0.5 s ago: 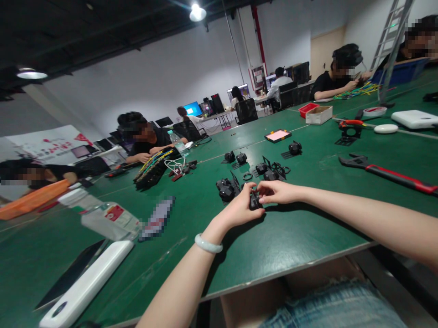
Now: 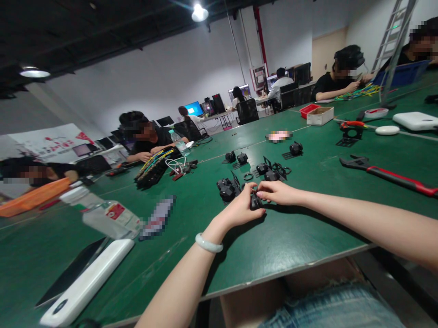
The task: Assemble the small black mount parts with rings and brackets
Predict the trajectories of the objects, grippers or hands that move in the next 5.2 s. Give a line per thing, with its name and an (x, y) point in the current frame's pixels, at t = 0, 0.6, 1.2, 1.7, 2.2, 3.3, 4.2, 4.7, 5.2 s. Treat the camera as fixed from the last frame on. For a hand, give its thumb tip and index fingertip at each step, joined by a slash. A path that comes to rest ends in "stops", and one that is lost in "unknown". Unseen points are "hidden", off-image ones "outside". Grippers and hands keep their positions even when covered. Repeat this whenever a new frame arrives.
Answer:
right hand: (260, 196)/(259, 195) (265, 210)/(258, 195) (264, 208)/(259, 195) (261, 201)/(259, 195) (258, 193)/(259, 195) (265, 209)/(259, 195) (262, 203)/(259, 196) (260, 197)/(260, 196) (259, 194)/(260, 195)

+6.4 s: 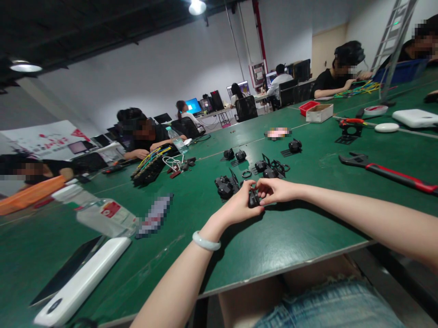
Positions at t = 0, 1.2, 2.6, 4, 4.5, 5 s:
right hand: (262, 206)/(257, 193) (258, 193)/(258, 193) (264, 207)/(257, 193) (257, 193)/(257, 193) (261, 203)/(257, 193) (263, 206)/(257, 193)

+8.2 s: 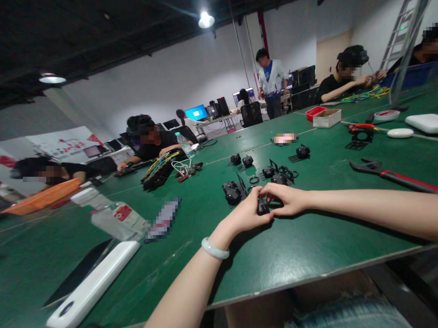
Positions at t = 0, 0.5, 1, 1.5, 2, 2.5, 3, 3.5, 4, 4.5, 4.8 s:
right hand: (274, 215)/(261, 198) (275, 212)/(265, 200) (274, 212)/(263, 199) (274, 213)/(263, 200) (272, 211)/(264, 201) (270, 209)/(267, 204) (270, 208)/(267, 205) (275, 212)/(268, 201) (275, 214)/(266, 206) (275, 213)/(265, 203) (275, 213)/(264, 202)

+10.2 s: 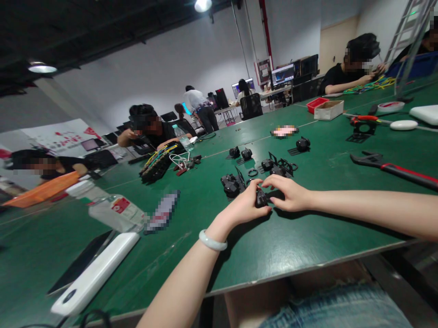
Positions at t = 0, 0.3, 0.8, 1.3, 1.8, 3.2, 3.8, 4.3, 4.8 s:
right hand: (274, 201)/(263, 190) (273, 205)/(262, 200) (272, 205)/(262, 197) (270, 203)/(261, 193) (268, 200)/(262, 194) (272, 205)/(262, 197) (270, 205)/(261, 193) stops

